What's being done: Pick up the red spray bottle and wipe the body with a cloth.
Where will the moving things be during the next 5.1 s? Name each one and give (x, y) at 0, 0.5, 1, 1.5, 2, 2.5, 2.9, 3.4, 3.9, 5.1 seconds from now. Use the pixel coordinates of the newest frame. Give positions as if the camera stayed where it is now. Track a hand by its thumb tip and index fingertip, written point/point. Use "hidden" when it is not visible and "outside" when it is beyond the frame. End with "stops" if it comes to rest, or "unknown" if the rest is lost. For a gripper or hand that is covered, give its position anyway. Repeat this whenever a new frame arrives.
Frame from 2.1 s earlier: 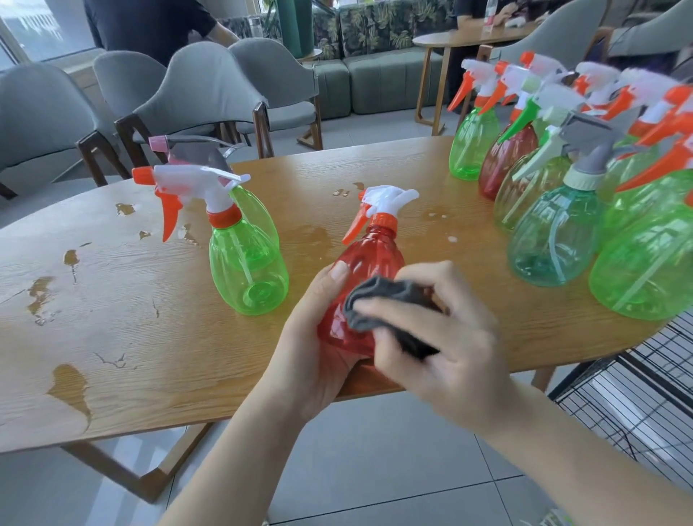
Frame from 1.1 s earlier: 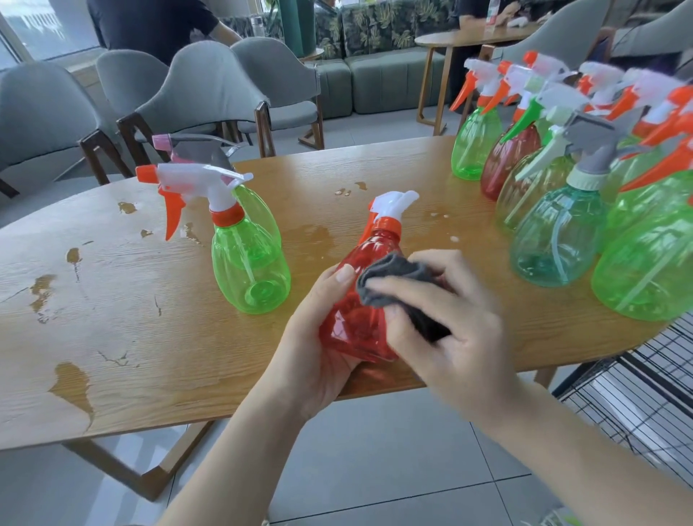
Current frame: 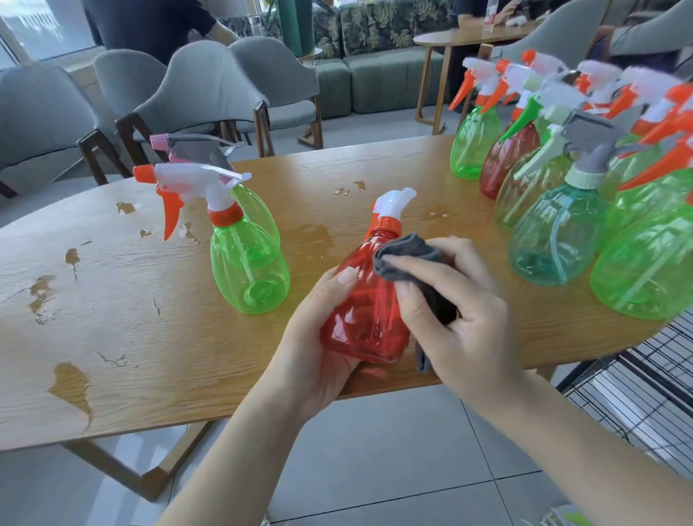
red spray bottle: (370, 285) (365, 271) (379, 284) (363, 277) (369, 283) (362, 277) (382, 288) (363, 281) (379, 282) (380, 281)
dark gray cloth: (417, 273) (395, 299) (431, 264) (375, 336) (419, 263) (376, 328) (433, 252) (405, 277) (425, 252) (429, 249)
left hand: (365, 269)/(383, 267) (350, 262)/(382, 270) (368, 275)/(383, 265) (335, 259)/(391, 277) (350, 260)/(381, 262) (348, 261)/(393, 279) (369, 277)/(384, 263) (366, 279)/(368, 268) (360, 288)/(382, 267) (359, 271)/(386, 264)
right hand: (405, 274)/(392, 252) (388, 301)/(371, 283) (416, 263)/(403, 242) (370, 328)/(351, 314) (409, 267)/(393, 242) (373, 324)/(354, 308) (423, 247)/(409, 226) (399, 286)/(384, 264) (420, 253)/(404, 231) (418, 248)/(404, 225)

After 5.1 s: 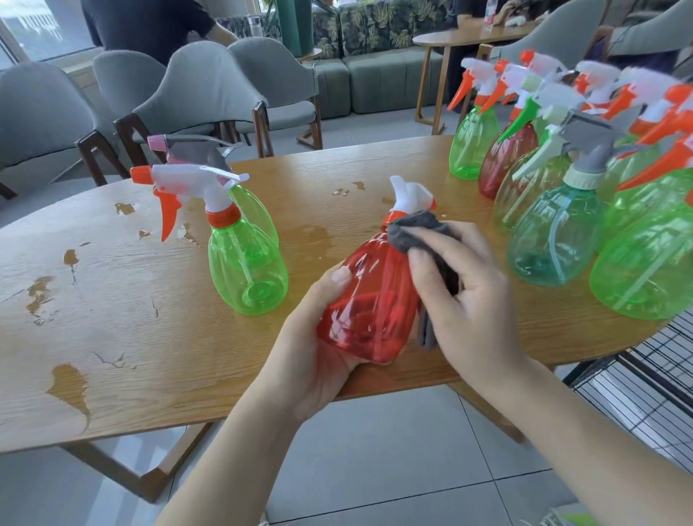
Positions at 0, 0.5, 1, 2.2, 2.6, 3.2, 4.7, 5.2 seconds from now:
red spray bottle: (378, 282) (373, 285) (363, 286) (379, 284) (379, 289) (363, 287) (373, 278) (356, 269)
dark gray cloth: (427, 249) (418, 267) (404, 274) (428, 251) (427, 258) (405, 274) (418, 249) (372, 305)
left hand: (356, 272)/(384, 265) (366, 272)/(392, 269) (344, 259)/(383, 251) (347, 266)/(377, 264) (367, 276)/(384, 267) (352, 267)/(385, 264) (365, 277)/(376, 258) (331, 264)/(379, 276)
right hand: (416, 249)/(402, 226) (407, 267)/(392, 248) (396, 255)/(378, 254) (417, 251)/(401, 230) (413, 265)/(400, 242) (401, 276)/(385, 255) (415, 257)/(402, 229) (376, 305)/(361, 291)

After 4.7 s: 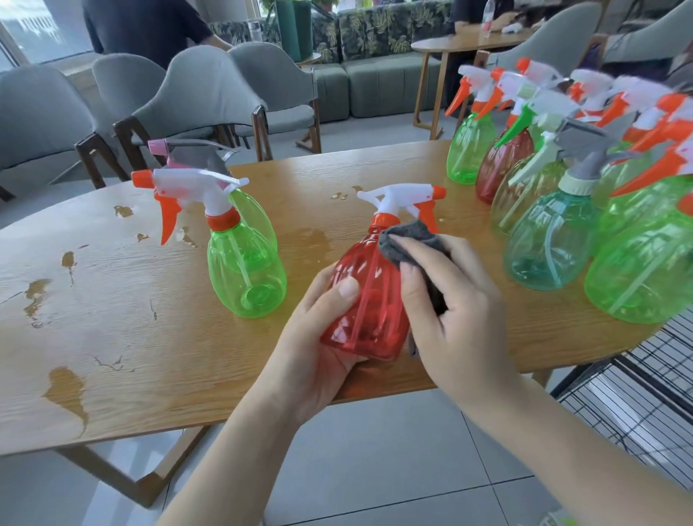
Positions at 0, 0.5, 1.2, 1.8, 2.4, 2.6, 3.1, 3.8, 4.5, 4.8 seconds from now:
red spray bottle: (371, 282) (354, 273) (367, 283) (367, 290) (389, 244) (399, 256) (391, 255) (412, 267) (392, 283) (396, 288)
dark gray cloth: (416, 254) (370, 309) (413, 260) (415, 254) (421, 307) (406, 308) (448, 284) (472, 257) (450, 200) (407, 195)
left hand: (363, 281)/(374, 262) (329, 267)/(377, 280) (356, 281)/(381, 272) (334, 279)/(386, 273) (371, 223)/(411, 241) (378, 226)/(427, 247) (388, 223)/(383, 219) (407, 239)/(442, 238) (421, 313)/(397, 245) (428, 318)/(403, 247)
right hand: (413, 261)/(400, 233) (374, 309)/(359, 295) (407, 269)/(396, 244) (414, 257)/(400, 230) (421, 311)/(411, 285) (407, 304)/(394, 285) (446, 278)/(441, 263) (475, 246)/(473, 224) (451, 190)/(447, 173) (405, 206)/(398, 188)

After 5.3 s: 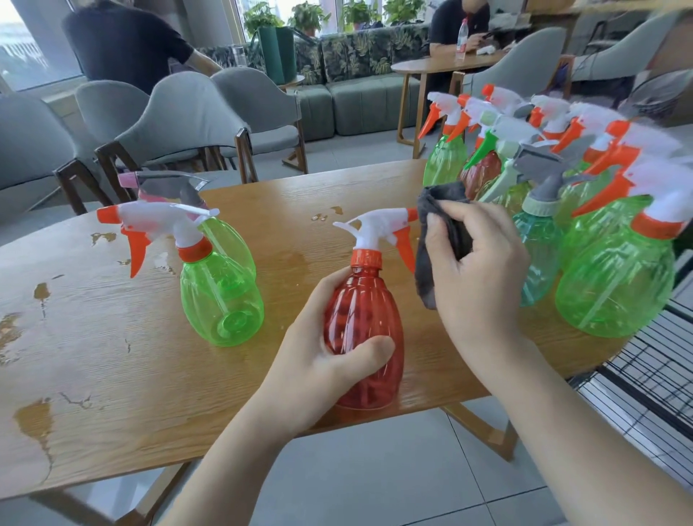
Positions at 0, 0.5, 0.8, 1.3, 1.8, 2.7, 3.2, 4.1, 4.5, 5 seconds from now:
red spray bottle: (365, 314) (355, 314) (330, 304) (347, 310) (343, 309) (351, 309) (356, 304) (368, 300) stops
dark gray cloth: (440, 228) (401, 251) (403, 287) (406, 269) (408, 269) (407, 231) (405, 306) (415, 293) (403, 280) (391, 259)
left hand: (392, 347)/(371, 277) (382, 343)/(362, 280) (359, 331)/(331, 267) (374, 342)/(350, 272) (370, 342)/(346, 269) (370, 361)/(363, 254) (386, 343)/(360, 246) (406, 338)/(373, 273) (405, 329)/(365, 266) (409, 328)/(373, 263)
right hand: (439, 217)/(439, 207) (403, 255)/(398, 241) (400, 283)/(397, 272) (407, 222)/(387, 238) (405, 248)/(389, 243) (411, 223)/(393, 213) (400, 259)/(384, 260) (378, 245)/(375, 250) (390, 254)/(382, 246) (379, 263)/(371, 245)

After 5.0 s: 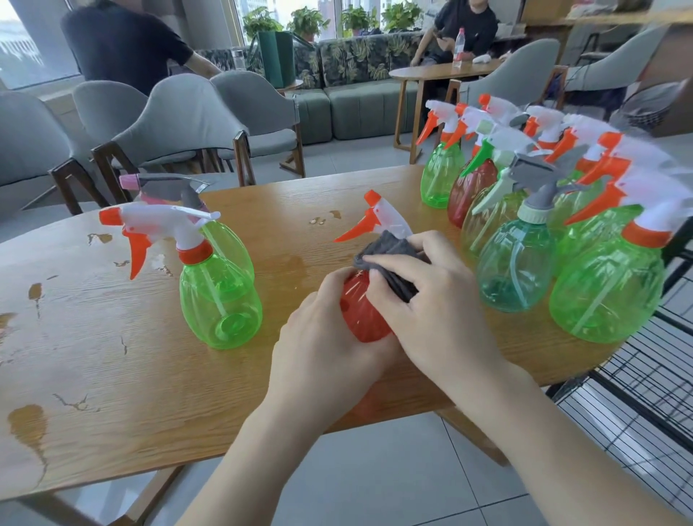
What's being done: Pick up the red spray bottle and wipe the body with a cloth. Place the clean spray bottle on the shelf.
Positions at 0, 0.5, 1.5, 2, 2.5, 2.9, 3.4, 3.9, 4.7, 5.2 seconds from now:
red spray bottle: (363, 304) (355, 299) (380, 300) (375, 300) (370, 299) (353, 289) (354, 287) (351, 311) (261, 393) (226, 395)
dark gray cloth: (390, 264) (398, 303) (416, 192) (390, 219) (421, 229) (410, 293) (402, 312) stops
green spray bottle with orange trigger: (215, 290) (215, 290) (215, 290) (215, 290) (215, 290) (215, 290) (215, 290) (215, 290) (215, 290) (206, 310)
left hand: (407, 332)/(372, 267) (389, 331)/(357, 272) (410, 336)/(381, 258) (412, 332)/(378, 264) (399, 333)/(368, 262) (394, 317)/(349, 254) (383, 316)/(326, 250) (377, 338)/(324, 263) (191, 255)/(184, 201) (141, 227)/(176, 213)
right hand: (378, 267)/(370, 250) (390, 260)/(382, 252) (412, 199)/(412, 180) (394, 229)/(389, 210) (416, 236)/(412, 223) (396, 254)/(391, 244) (395, 236)/(401, 218) (366, 183)/(411, 169) (274, 229)/(289, 249) (229, 221)/(254, 257)

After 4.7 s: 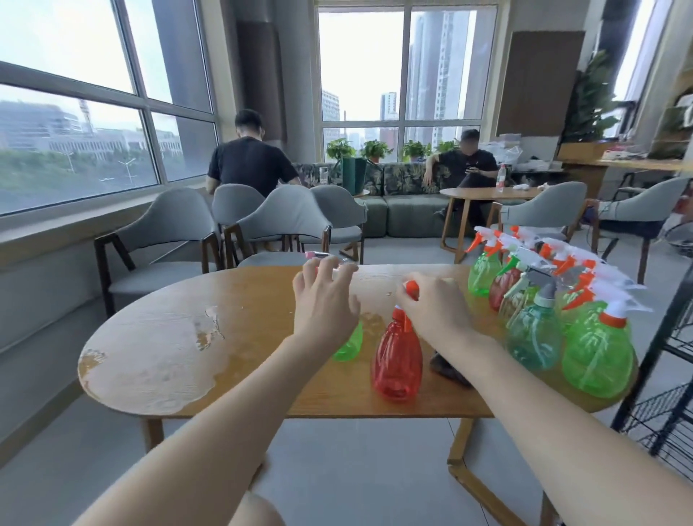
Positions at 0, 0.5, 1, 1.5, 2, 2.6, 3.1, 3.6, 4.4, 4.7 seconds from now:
red spray bottle: (397, 354) (389, 346) (604, 353) outside outside outside outside stops
green spray bottle with orange trigger: (348, 342) (341, 330) (480, 319) outside outside outside outside outside stops
green spray bottle with orange trigger: (600, 351) (600, 351) (600, 351) (600, 351) (600, 351) (600, 351) (600, 351) (600, 351) (597, 359) (614, 364)
left hand: (353, 294)/(353, 268) (334, 277)/(344, 274) (501, 232)/(500, 243) outside outside outside outside outside (547, 274)/(530, 273) (573, 276)/(563, 268)
right hand: (402, 285)/(404, 297) (386, 279)/(393, 296) (573, 244)/(595, 274) outside outside outside outside outside (574, 278)/(604, 294) (613, 267)/(631, 290)

